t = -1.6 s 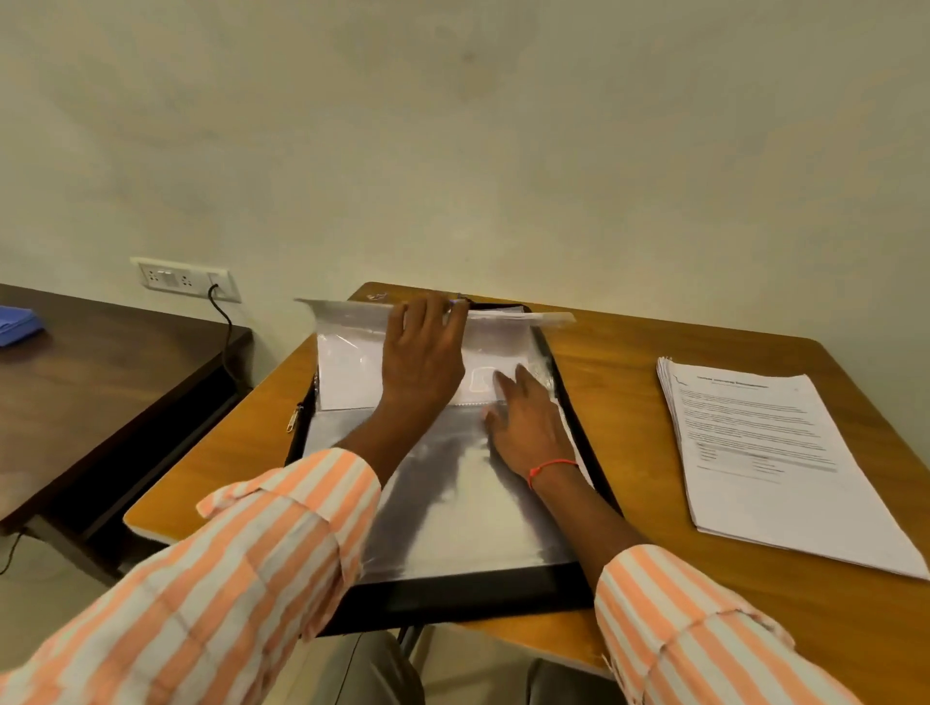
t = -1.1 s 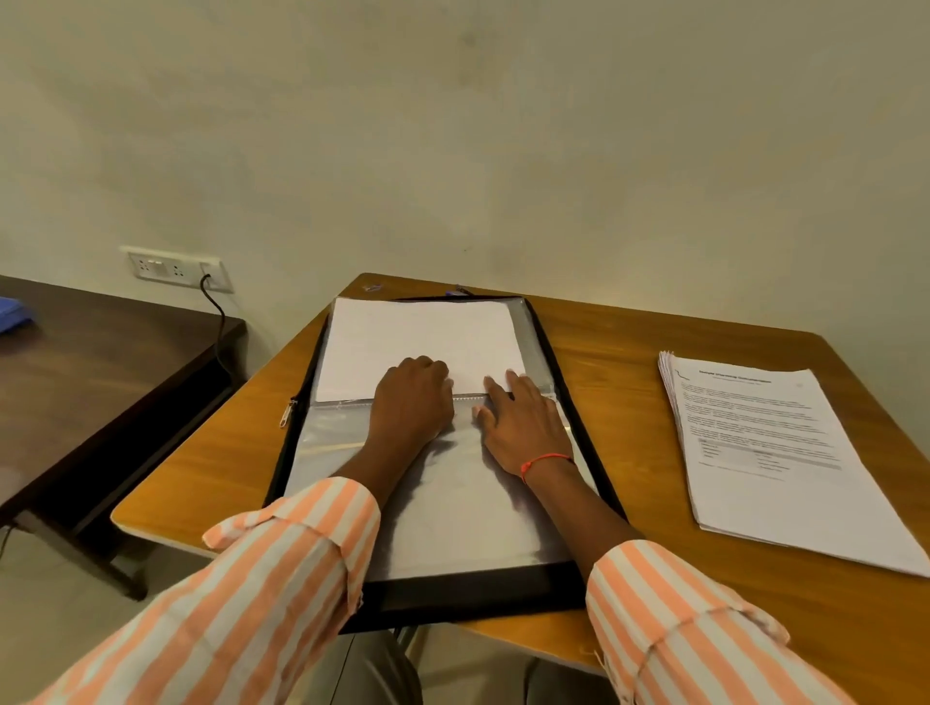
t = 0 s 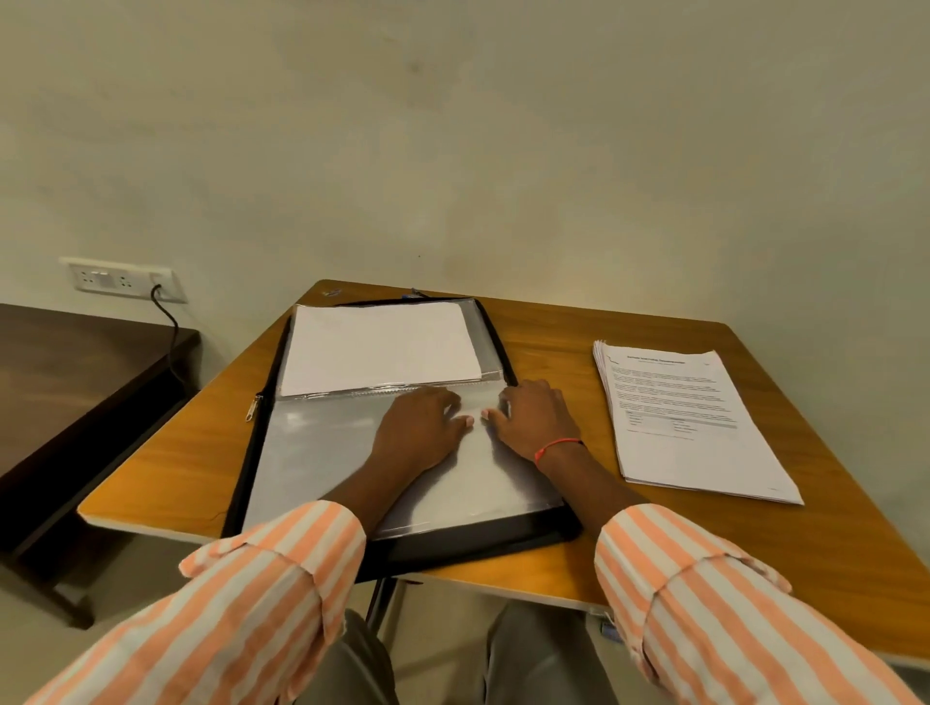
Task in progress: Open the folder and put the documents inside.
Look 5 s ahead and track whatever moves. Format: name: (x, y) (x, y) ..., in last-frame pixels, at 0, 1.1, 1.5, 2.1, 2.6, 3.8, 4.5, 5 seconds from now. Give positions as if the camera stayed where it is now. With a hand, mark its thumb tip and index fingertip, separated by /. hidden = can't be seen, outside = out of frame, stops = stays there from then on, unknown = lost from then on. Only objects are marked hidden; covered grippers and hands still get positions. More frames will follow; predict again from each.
bundle of printed documents: (683, 414) (683, 414) (683, 414) (683, 414) (683, 414) (663, 415) (666, 425) (664, 429)
left hand: (471, 413)/(459, 404) (455, 374)/(452, 389) (457, 373)/(456, 390) (518, 401)/(530, 395) (557, 442)/(529, 451) (568, 440)/(539, 461) stops
right hand: (487, 407)/(504, 408) (500, 388)/(513, 403) (506, 387)/(505, 390) (549, 378)/(510, 432) (609, 395)/(603, 416) (637, 325)/(628, 324) (630, 338)/(625, 333) (607, 372)/(595, 357)

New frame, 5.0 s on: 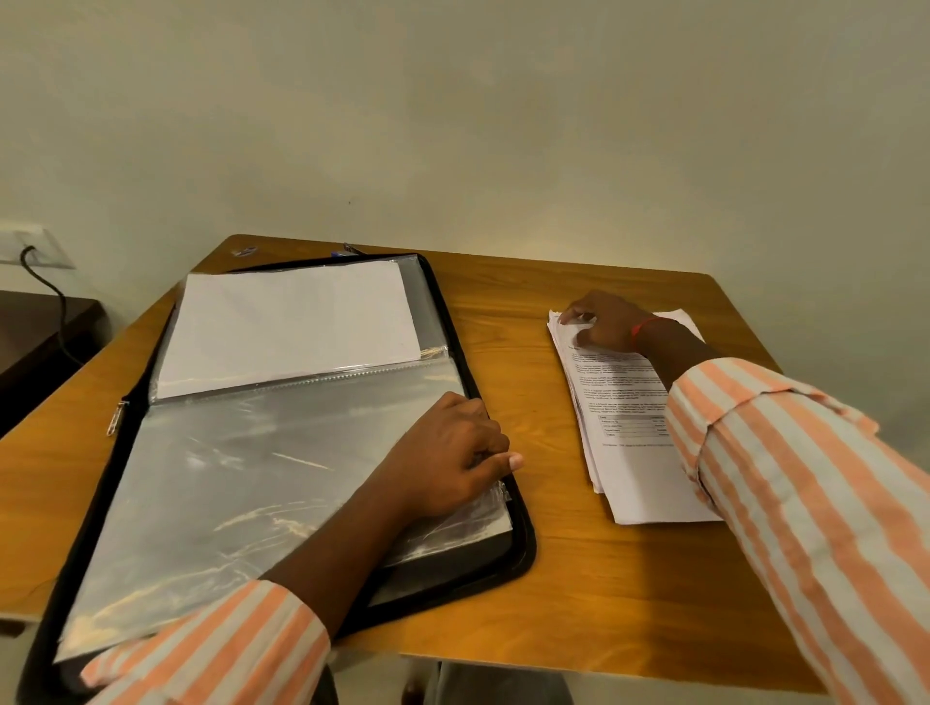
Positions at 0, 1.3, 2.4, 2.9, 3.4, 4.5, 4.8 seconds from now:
bundle of printed documents: (639, 407) (682, 431) (651, 454) (577, 451) (600, 495) (634, 345) (630, 335)
left hand: (520, 445)/(486, 470) (520, 445)/(485, 470) (529, 429)/(504, 462) (505, 421)/(515, 422) (506, 386)/(486, 415) (491, 475)/(495, 471) (475, 483)/(491, 476)
right hand: (575, 342)/(562, 323) (620, 328)/(612, 335) (608, 315)/(605, 316) (528, 312)/(526, 307) (638, 398)/(619, 393) (747, 364)/(741, 338) (740, 366)/(739, 342)

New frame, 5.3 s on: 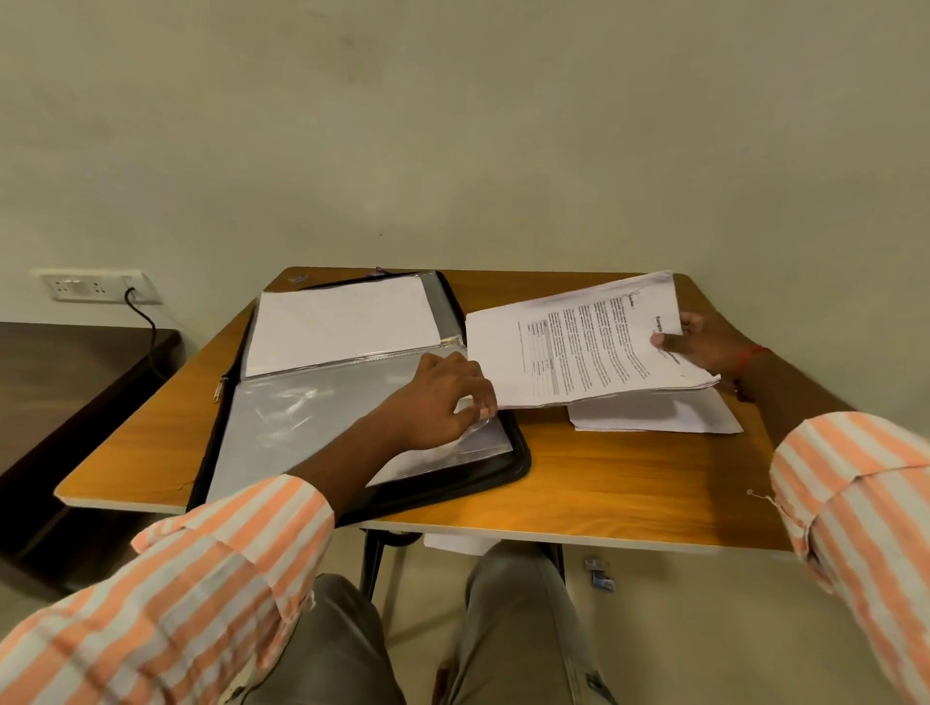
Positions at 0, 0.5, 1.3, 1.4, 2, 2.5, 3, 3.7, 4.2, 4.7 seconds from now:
bundle of printed documents: (584, 346) (577, 368) (581, 367) (576, 368) (578, 367) (578, 365) (578, 368) (587, 366) (582, 356) (586, 349)
clear plastic sleeve: (356, 419) (364, 411) (375, 379) (372, 379) (367, 411) (345, 416) (346, 420) (364, 423) (379, 409) (378, 406)
left hand: (479, 405)/(491, 407) (448, 372)/(459, 375) (449, 313)/(456, 317) (447, 312)/(457, 317) (467, 341)/(471, 336) (456, 374)/(451, 364) (473, 369)/(463, 365) (447, 370)/(469, 372) (447, 344)/(465, 350) (449, 340)/(465, 344)
right hand: (655, 343)/(651, 330) (658, 367)/(649, 344) (651, 362)/(643, 348) (646, 357)/(637, 341) (636, 341)/(624, 338) (634, 349)/(629, 348) (635, 352)/(630, 353) (636, 353)/(631, 349) (639, 352)/(625, 342) (629, 340)/(624, 332)

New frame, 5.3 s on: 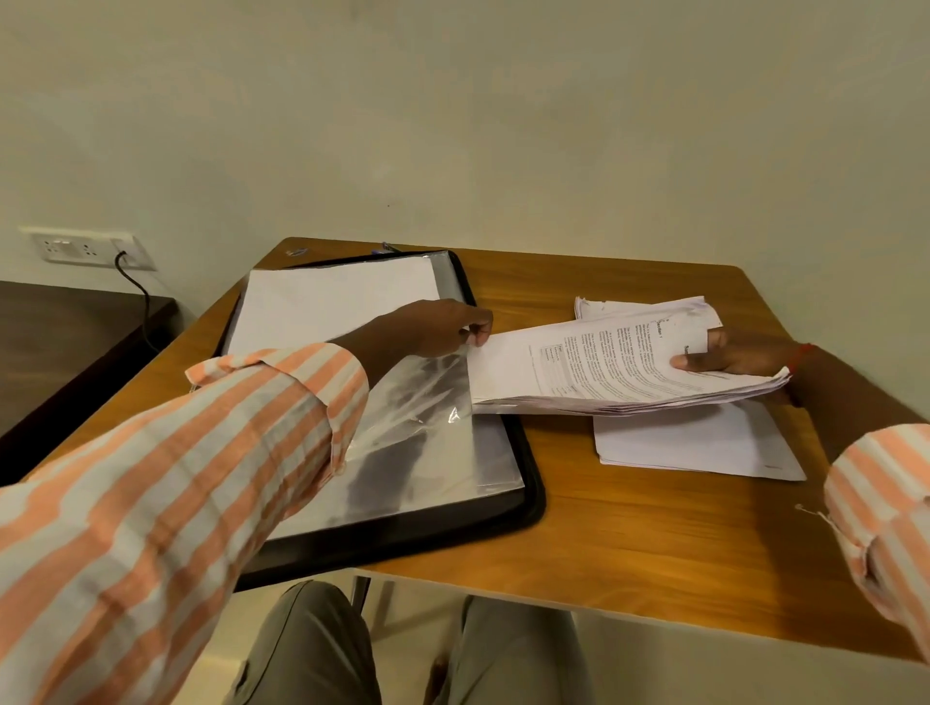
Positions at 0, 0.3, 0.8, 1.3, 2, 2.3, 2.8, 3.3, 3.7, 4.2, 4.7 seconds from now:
bundle of printed documents: (610, 362) (592, 370) (589, 398) (478, 399) (396, 414) (361, 424) (328, 429) (317, 408) (321, 333) (337, 311) (337, 311)
clear plastic sleeve: (378, 410) (375, 411) (335, 428) (337, 437) (350, 433) (361, 426) (348, 428) (334, 405) (333, 330) (347, 310) (347, 310)
left hand: (459, 334)/(475, 346) (461, 340)/(478, 349) (493, 422)/(475, 382) (506, 424)/(473, 375) (481, 454)/(456, 403) (473, 477)/(457, 426) (456, 462)/(447, 455) (428, 378)/(429, 369) (421, 413)/(410, 391) (367, 366)/(353, 340) (420, 379)/(423, 356)
right hand: (671, 360)/(660, 351) (646, 358)/(643, 357) (674, 374)/(655, 363) (560, 372)/(561, 365) (517, 367)/(509, 378) (487, 381)/(486, 390) (470, 365)/(465, 385) (465, 392)/(450, 360) (440, 324)/(444, 331) (407, 326)/(431, 277) (543, 313)/(539, 287)

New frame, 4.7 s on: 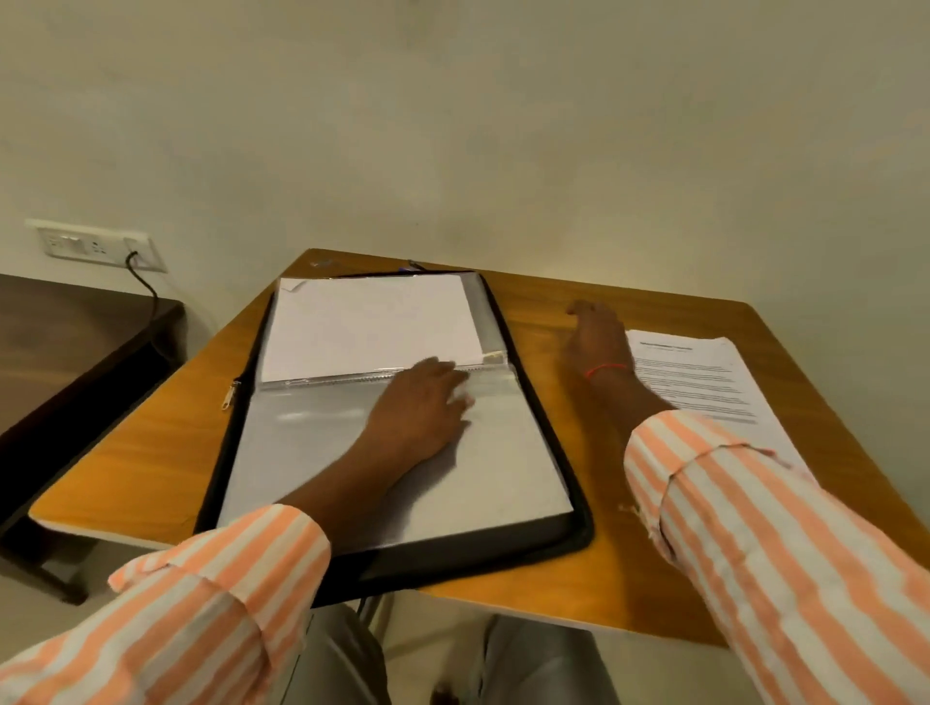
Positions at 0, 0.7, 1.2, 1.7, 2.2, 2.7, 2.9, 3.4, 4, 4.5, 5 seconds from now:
bundle of printed documents: (700, 395) (676, 413) (678, 417) (677, 461) (705, 393) (678, 347) (690, 355) (685, 413) (639, 430) (643, 415) (640, 416)
clear plastic sleeve: (389, 458) (389, 458) (389, 458) (383, 459) (390, 452) (394, 457) (398, 462) (396, 459) (392, 446) (408, 422) (413, 417)
left hand: (461, 398)/(462, 376) (522, 427)/(535, 415) (517, 419)/(526, 421) (513, 411)/(523, 415) (553, 460)/(537, 463) (571, 459)/(560, 466) (571, 451)/(569, 461) (561, 451)/(568, 462) (484, 405)/(518, 416) (507, 334)/(514, 343) (507, 319)/(513, 335)
right hand: (574, 339)/(570, 313) (628, 341)/(620, 336) (622, 317)/(624, 308) (689, 390)/(688, 383) (765, 364)/(770, 351) (741, 405)/(735, 376) (776, 410)/(758, 381) (770, 437)/(742, 414) (726, 443)/(700, 417) (725, 451)/(696, 406) (719, 451)/(694, 415)

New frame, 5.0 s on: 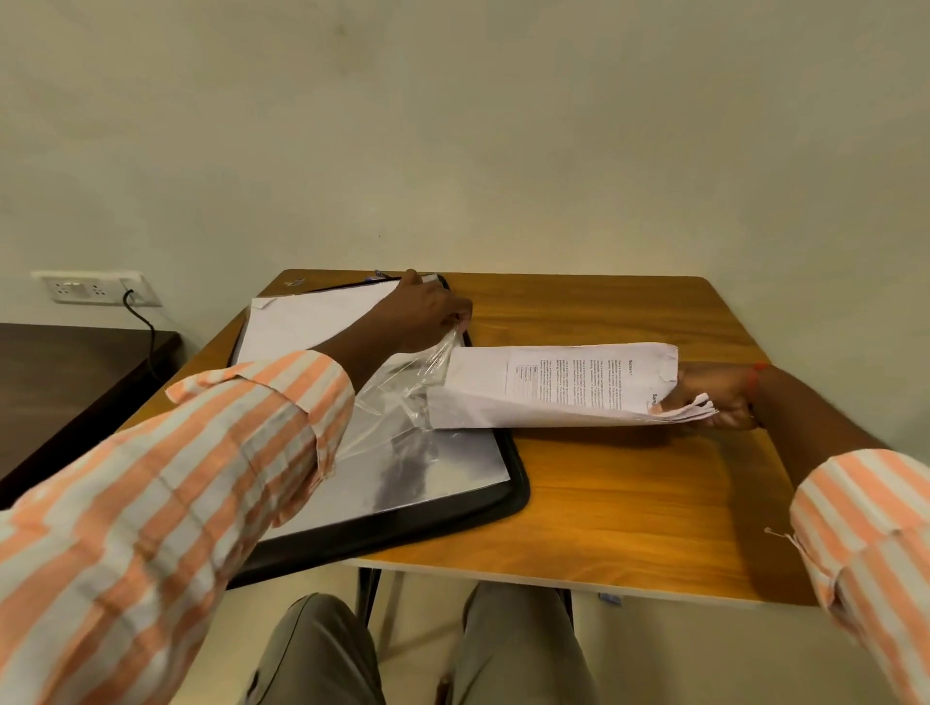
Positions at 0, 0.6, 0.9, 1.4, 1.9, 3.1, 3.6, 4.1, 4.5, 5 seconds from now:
bundle of printed documents: (564, 385) (565, 395) (560, 392) (489, 399) (409, 424) (316, 442) stops
clear plastic sleeve: (371, 410) (339, 445) (338, 448) (338, 451) (341, 451) (340, 440) (337, 445) (341, 442) stops
left hand: (449, 311)/(458, 326) (459, 404)/(455, 387) (469, 455)/(461, 398) (483, 465)/(472, 401) (472, 460)/(460, 407) (460, 460)/(462, 449) (460, 460)/(475, 444) (461, 459)/(469, 444) stops
right hand: (652, 414)/(627, 383) (653, 375)/(644, 372) (650, 379)/(642, 369) (580, 389)/(573, 381) (522, 400)/(518, 400) (472, 406)/(448, 411) (493, 393)/(486, 385) (466, 391)/(480, 382) (479, 404)/(471, 405) (474, 389)/(468, 385)

